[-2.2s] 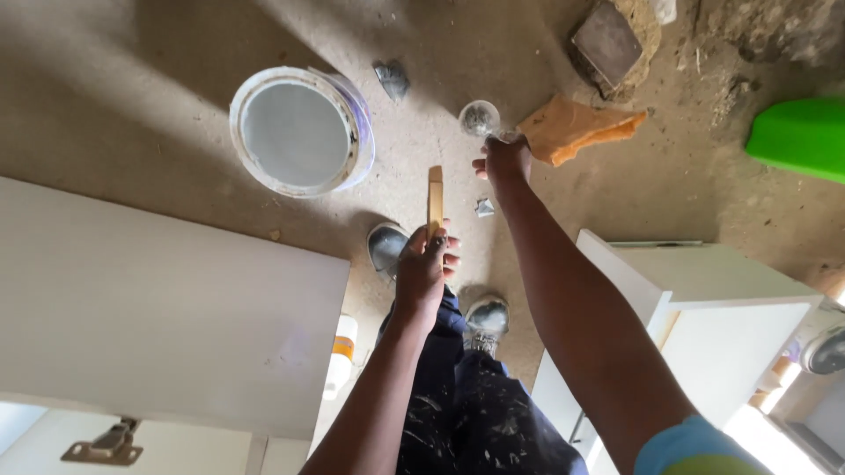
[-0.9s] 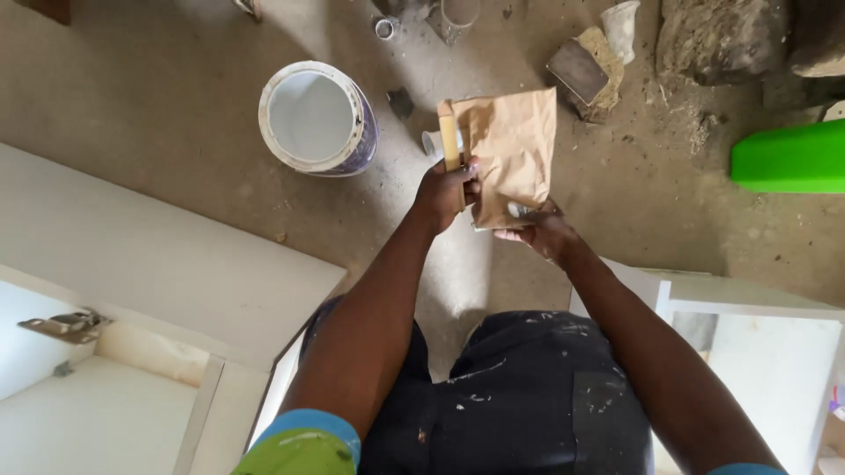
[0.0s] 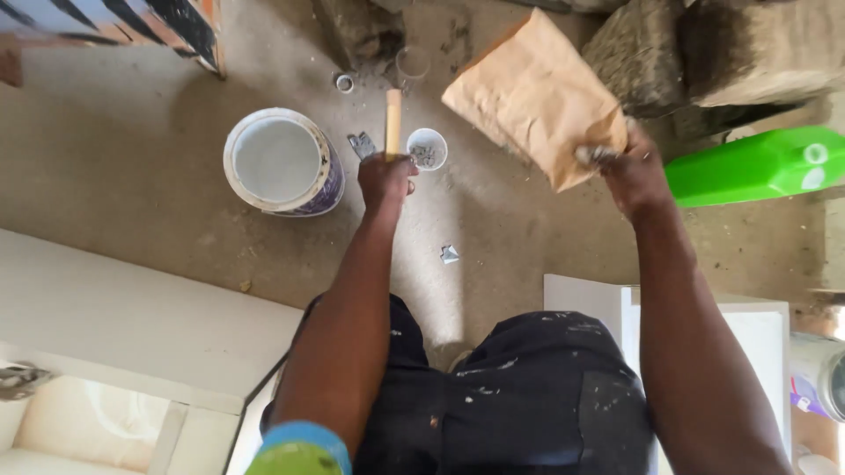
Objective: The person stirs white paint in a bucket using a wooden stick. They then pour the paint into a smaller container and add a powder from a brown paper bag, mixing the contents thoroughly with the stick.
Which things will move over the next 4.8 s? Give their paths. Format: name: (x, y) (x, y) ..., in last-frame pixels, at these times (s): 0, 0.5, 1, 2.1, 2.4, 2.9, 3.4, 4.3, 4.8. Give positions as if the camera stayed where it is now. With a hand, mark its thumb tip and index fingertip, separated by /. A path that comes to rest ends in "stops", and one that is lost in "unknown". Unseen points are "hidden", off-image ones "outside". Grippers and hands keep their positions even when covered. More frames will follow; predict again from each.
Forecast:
wooden stick: (393, 132) (371, 135) (374, 136) (360, 141) (361, 140) (374, 138) (375, 139) (343, 139) (336, 143)
small white plastic cup: (426, 149) (421, 150) (428, 156) (420, 156) (420, 156) (429, 157) (430, 156) (399, 141) (391, 141)
brown paper bag: (535, 100) (524, 109) (503, 105) (471, 102) (471, 100) (478, 101) (486, 102) (493, 159) (414, 122)
left hand: (409, 165)/(407, 160) (403, 164)/(401, 161) (414, 177)/(407, 164) (402, 171)/(397, 163) (402, 169)/(399, 163) (411, 167)/(409, 163) (412, 167)/(410, 162) (387, 166)/(384, 163) (383, 167)/(378, 161)
right hand: (579, 152)/(590, 124) (562, 107)/(589, 58) (545, 104)/(555, 49) (501, 105)/(520, 34) (502, 100)/(523, 31) (507, 103)/(526, 34) (518, 99)/(543, 36) (511, 190)/(521, 174) (518, 174)/(514, 160)

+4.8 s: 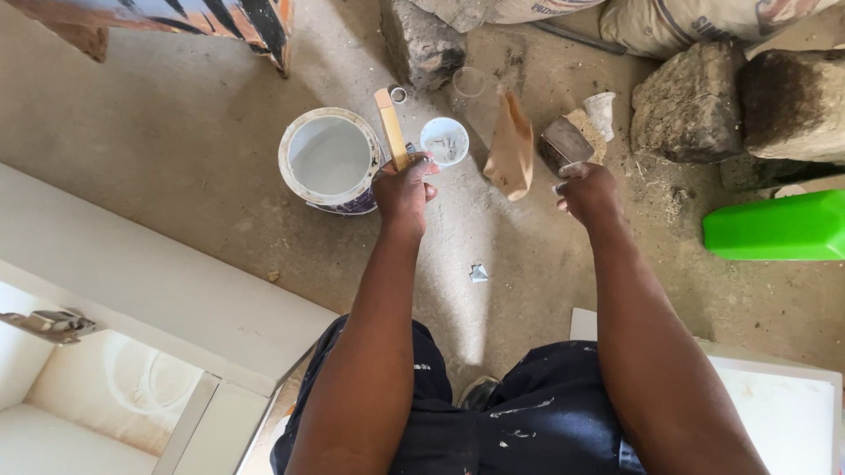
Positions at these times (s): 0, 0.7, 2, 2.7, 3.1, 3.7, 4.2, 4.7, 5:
wooden stick: (393, 133) (299, 165) (332, 128) (468, 171) (472, 168) (461, 159) (458, 126) (440, 141) (446, 139)
small white plastic cup: (444, 141) (352, 162) (382, 136) (488, 196) (490, 190) (484, 182) (484, 155) (481, 168) (485, 170)
white and purple paint bucket: (331, 161) (331, 161) (434, 203) (576, 220) (568, 220) (560, 225) (590, 195) (604, 147) (601, 136)
left hand: (436, 162)/(430, 157) (347, 179)/(345, 183) (374, 153)/(374, 156) (475, 199)/(470, 201) (477, 195)/(473, 198) (469, 191)/(466, 190) (462, 164)/(456, 161) (460, 172)/(457, 176) (467, 172)/(464, 173)
right hand: (563, 191)/(560, 177) (422, 202)/(415, 184) (481, 199)/(472, 177) (632, 241)/(627, 223) (611, 240)/(612, 233) (583, 269)/(575, 268) (640, 228)/(642, 206) (686, 193)/(690, 136) (691, 172)/(699, 107)

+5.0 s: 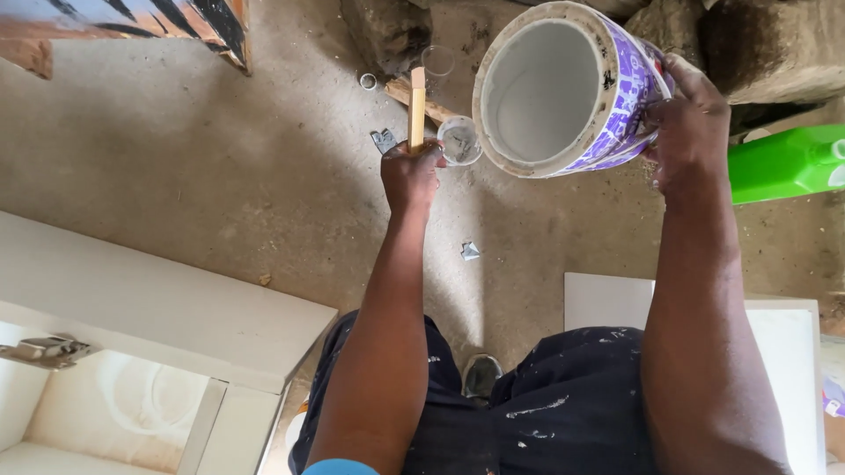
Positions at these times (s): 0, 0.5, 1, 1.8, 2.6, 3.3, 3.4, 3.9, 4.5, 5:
wooden stick: (417, 115) (422, 112) (424, 116) (417, 117) (417, 115) (415, 118) (414, 119) (413, 120) (404, 118) (390, 112)
small white plastic cup: (459, 141) (465, 139) (466, 149) (459, 151) (459, 150) (457, 153) (457, 155) (455, 155) (447, 151) (439, 146)
white and purple paint bucket: (568, 91) (573, 96) (576, 96) (564, 95) (564, 93) (561, 95) (558, 97) (554, 94) (555, 92) (542, 90)
left hand: (442, 145)/(440, 147) (448, 144)/(449, 145) (447, 153)/(450, 151) (439, 159)/(444, 154) (439, 158)/(445, 153) (434, 159)/(443, 154) (431, 163)/(442, 155) (423, 171)/(440, 156) (422, 166)/(432, 154) (414, 157)/(421, 149)
right hand: (658, 116)/(659, 52) (659, 117)/(666, 50) (657, 118)/(662, 44) (642, 112)/(646, 31) (649, 108)/(649, 26) (649, 108)/(639, 19) (647, 104)/(642, 16) (646, 96)/(643, 12) (641, 102)/(642, 23) (627, 130)/(620, 71)

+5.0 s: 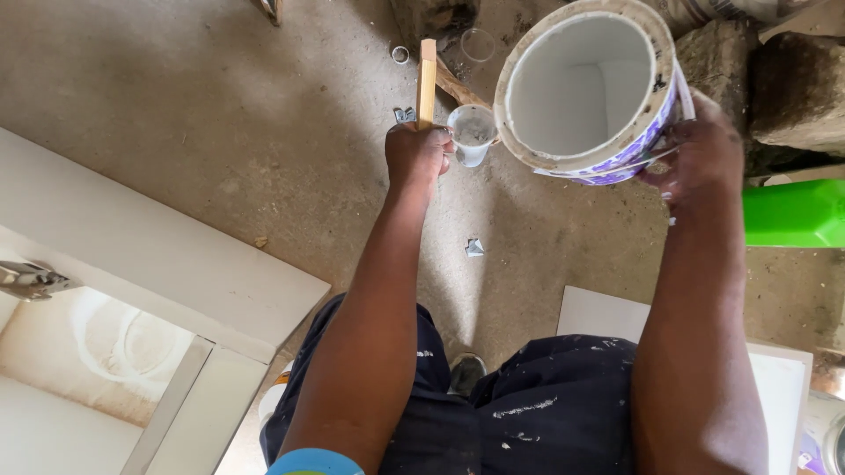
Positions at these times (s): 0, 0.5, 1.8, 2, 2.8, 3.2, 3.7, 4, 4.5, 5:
wooden stick: (426, 87) (427, 85) (445, 101) (450, 107) (436, 91) (452, 94) (515, 103) (609, 115) (544, 144) (524, 125)
small white plastic cup: (471, 133) (458, 138) (458, 168) (459, 174) (462, 147) (480, 145) (517, 170) (488, 141) (476, 103) (472, 109)
white and purple paint bucket: (591, 92) (562, 116) (561, 132) (557, 132) (551, 168) (544, 172) (541, 188) stops
left hand: (443, 140)/(452, 132) (432, 140)/(437, 139) (431, 142)/(423, 139) (432, 156)/(428, 148) (437, 139)/(431, 140) (453, 143)/(458, 141) (500, 159)/(497, 148) (469, 139)/(469, 140) (448, 117)/(449, 120) (445, 113)/(451, 115)
right hand: (675, 149)/(679, 85) (639, 157)/(631, 109) (643, 162)/(640, 115) (642, 161)/(637, 113) (613, 198)/(609, 170) (591, 204)/(588, 180) (527, 105)/(538, 116) (583, 92)/(590, 94) (536, 147)/(528, 136) (512, 140)/(506, 111)

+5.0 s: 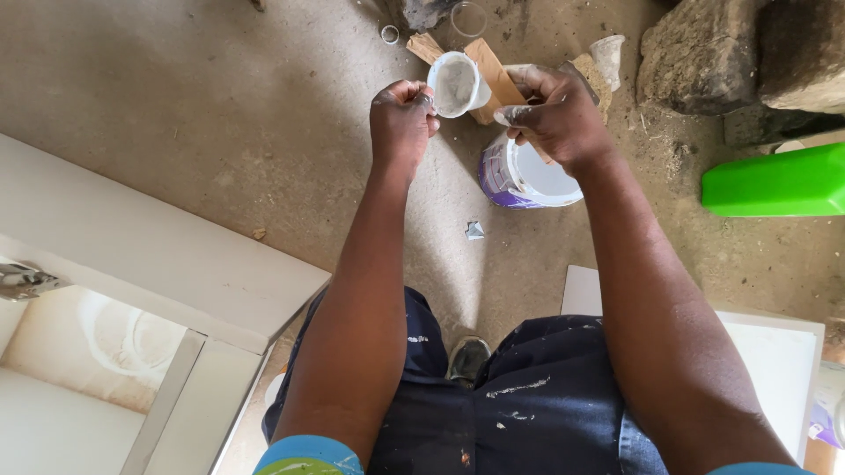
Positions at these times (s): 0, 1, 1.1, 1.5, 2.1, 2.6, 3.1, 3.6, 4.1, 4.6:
wooden stick: (508, 98) (507, 85) (507, 86) (521, 81) (533, 56) (486, 68) (503, 86) (505, 91) (528, 40) (496, 47)
small white plastic cup: (457, 84) (459, 77) (456, 73) (481, 68) (421, 88) (420, 85) (412, 80) (416, 78) (411, 80) (401, 82)
left hand: (429, 91)/(435, 92) (437, 90)/(438, 89) (435, 88)/(436, 88) (471, 88)/(467, 92) (401, 67)/(417, 78) (388, 69)/(406, 83) (388, 69)/(402, 80) (396, 71)/(411, 79) (386, 78)/(399, 83) (374, 68)/(387, 56)
right hand: (496, 114)/(489, 84) (503, 103)/(497, 89) (504, 106)/(496, 94) (505, 91)/(502, 101) (517, 40)/(517, 82) (483, 96)/(479, 95) (499, 95)/(495, 78) (492, 98)/(496, 99) (577, 66)/(535, 48) (523, 83)/(506, 74)

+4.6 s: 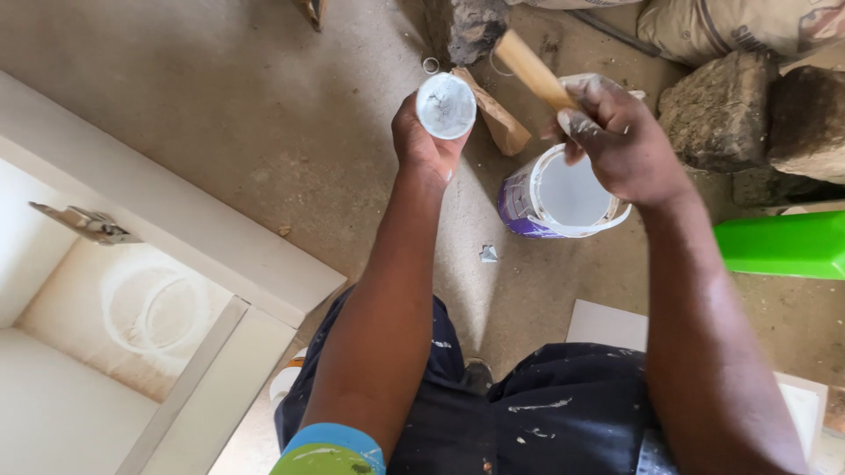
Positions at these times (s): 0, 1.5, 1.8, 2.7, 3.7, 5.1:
wooden stick: (544, 82) (482, 158) (489, 136) (465, 132) (486, 172) (502, 162)
small white plastic cup: (446, 106) (474, 130) (470, 129) (468, 127) (473, 134) (467, 130)
left hand: (425, 90)/(437, 82) (449, 95)/(462, 105) (447, 101)/(454, 104) (442, 109)/(455, 107) (448, 100)/(457, 102) (443, 106)/(449, 108)
right hand: (564, 115)/(550, 106) (482, 157)/(480, 182) (497, 144)/(502, 154) (482, 146)/(494, 158) (492, 161)/(488, 175) (525, 154)/(513, 165)

